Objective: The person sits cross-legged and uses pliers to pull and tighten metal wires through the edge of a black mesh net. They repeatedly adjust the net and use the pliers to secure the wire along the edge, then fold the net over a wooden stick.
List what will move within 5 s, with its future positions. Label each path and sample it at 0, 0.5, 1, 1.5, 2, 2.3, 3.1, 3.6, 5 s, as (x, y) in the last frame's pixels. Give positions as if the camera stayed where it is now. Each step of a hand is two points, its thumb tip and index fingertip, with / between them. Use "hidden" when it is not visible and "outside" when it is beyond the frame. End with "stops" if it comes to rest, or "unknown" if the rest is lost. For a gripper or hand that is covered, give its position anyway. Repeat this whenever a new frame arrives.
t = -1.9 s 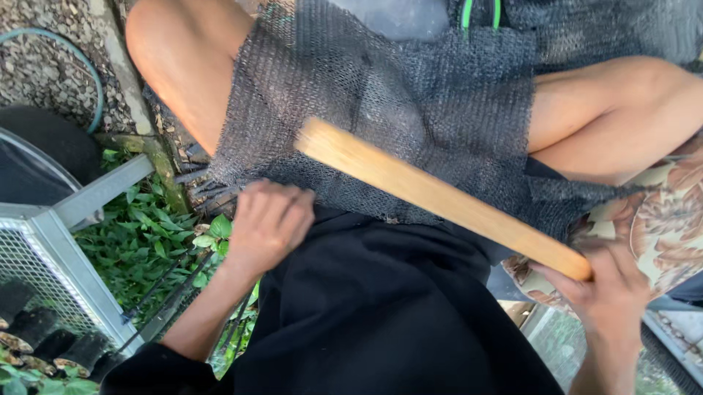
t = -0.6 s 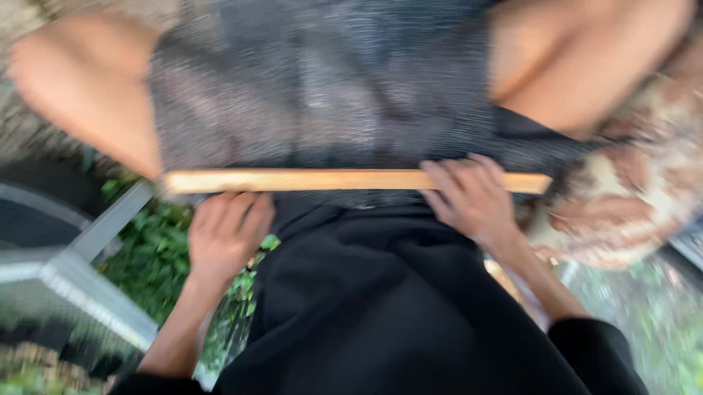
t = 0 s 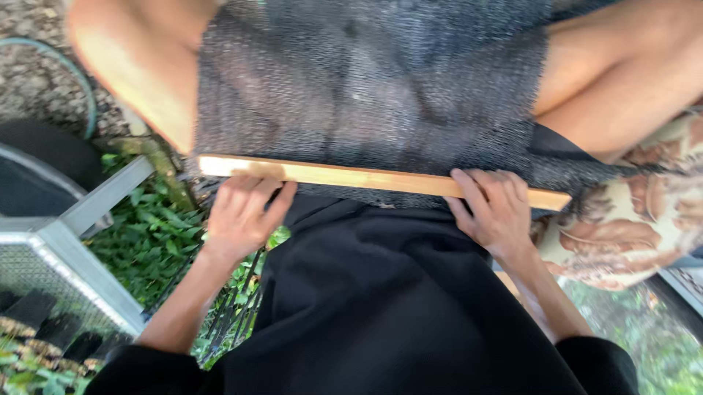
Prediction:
flat wooden stick: (382, 181) (377, 182) (379, 183) (372, 183) (359, 182) stops
black mesh net piece: (368, 97) (362, 101) (363, 104) (354, 107) (355, 110) (348, 111) (349, 111) (348, 115) (352, 118)
left hand: (280, 203)/(291, 182) (288, 187)/(293, 178) (288, 187)/(293, 179) (285, 195)/(292, 185) (287, 167)/(274, 181) (282, 165)/(258, 184) (276, 172)/(244, 187) (272, 157)/(242, 182) (385, 203)/(403, 170)
right hand: (451, 195)/(456, 173) (479, 220)/(479, 210) (514, 220)/(520, 217) (505, 213)/(510, 211) (502, 181)/(517, 203) (496, 184)/(516, 198) (498, 181)/(516, 200) (479, 194)/(505, 199) (409, 209)/(406, 193)

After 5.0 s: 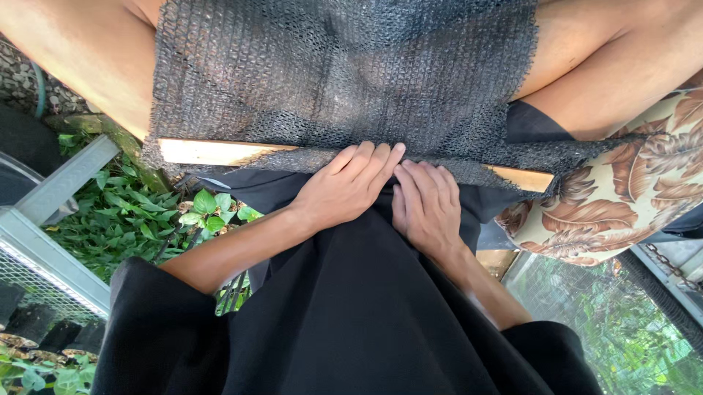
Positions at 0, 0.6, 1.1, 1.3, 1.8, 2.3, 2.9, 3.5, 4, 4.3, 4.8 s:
flat wooden stick: (354, 162) (354, 170) (368, 166) (372, 163) (354, 159) (365, 152) (345, 164) hidden hidden hidden hidden
black mesh net piece: (341, 90) (339, 101) (347, 106) (349, 103) (339, 104) (347, 97) (342, 109) (353, 135) (360, 153) (361, 159) (373, 170)
left hand: (376, 181)/(395, 146) (374, 176)/(388, 148) (348, 163)/(345, 164) (286, 151)/(283, 155) (321, 196)/(313, 145) (364, 150)/(377, 128) (197, 140)/(193, 153) (373, 195)/(387, 167) (357, 201)/(358, 201) (364, 195)/(361, 200) (342, 198)/(338, 202)
right hand: (400, 187)/(397, 169) (398, 185)/(400, 159) (389, 171)/(416, 167) (395, 171)/(428, 168) (407, 178)/(428, 163) (406, 171)/(411, 138) (412, 183)/(422, 159) (419, 215)/(431, 190) (426, 223)/(439, 210) (420, 228)/(436, 197) (431, 234)/(438, 195)

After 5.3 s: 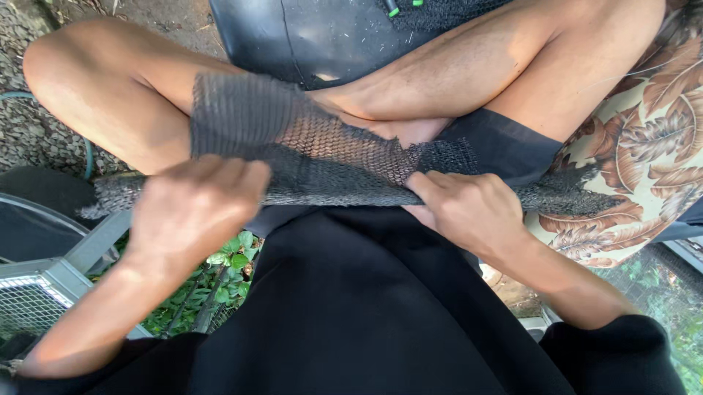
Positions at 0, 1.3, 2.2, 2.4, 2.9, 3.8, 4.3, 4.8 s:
black mesh net piece: (335, 170) (392, 161) (379, 172) (378, 163) (375, 179) (389, 190) (488, 168) (499, 118)
short thin metal wire: (626, 77) (626, 77) (626, 77) (626, 77) (626, 77) (626, 77) (626, 77) (552, 76)
left hand: (252, 190)/(245, 198) (359, 164)/(391, 118) (350, 189)/(338, 161) (336, 180)/(328, 160) (344, 194)/(327, 160) (385, 220)/(369, 166) (383, 210)/(385, 176) (350, 213)/(348, 186)
right hand: (407, 215)/(421, 193) (419, 193)/(432, 145) (407, 204)/(406, 153) (410, 197)/(410, 143) (401, 206)/(418, 170) (408, 204)/(401, 171) (416, 200)/(414, 186) (379, 171)/(376, 144)

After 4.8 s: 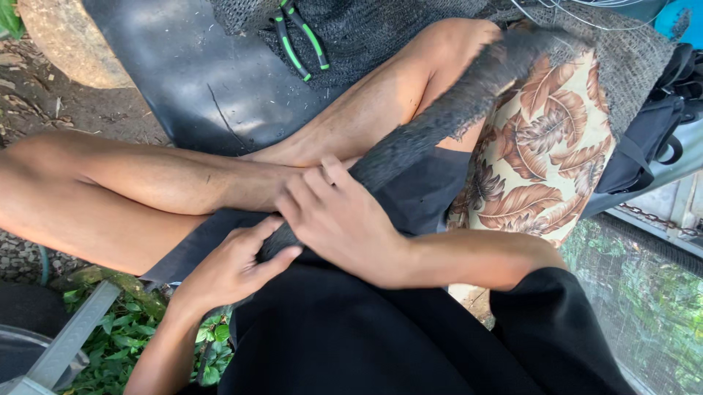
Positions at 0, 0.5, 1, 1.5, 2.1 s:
black mesh net piece: (395, 151) (246, 162) (229, 134) (294, 103) (328, 76)
short thin metal wire: (425, 112) (367, 126) (311, 138) (310, 149) (266, 127)
left hand: (295, 259)/(289, 235) (232, 226)/(250, 226) (235, 181)/(247, 180) (272, 185)/(249, 140) (293, 180)/(265, 139)
right hand: (305, 217)/(296, 196) (495, 114)/(490, 99) (351, 138)/(343, 134) (313, 144)/(320, 153) (295, 141)/(295, 148)

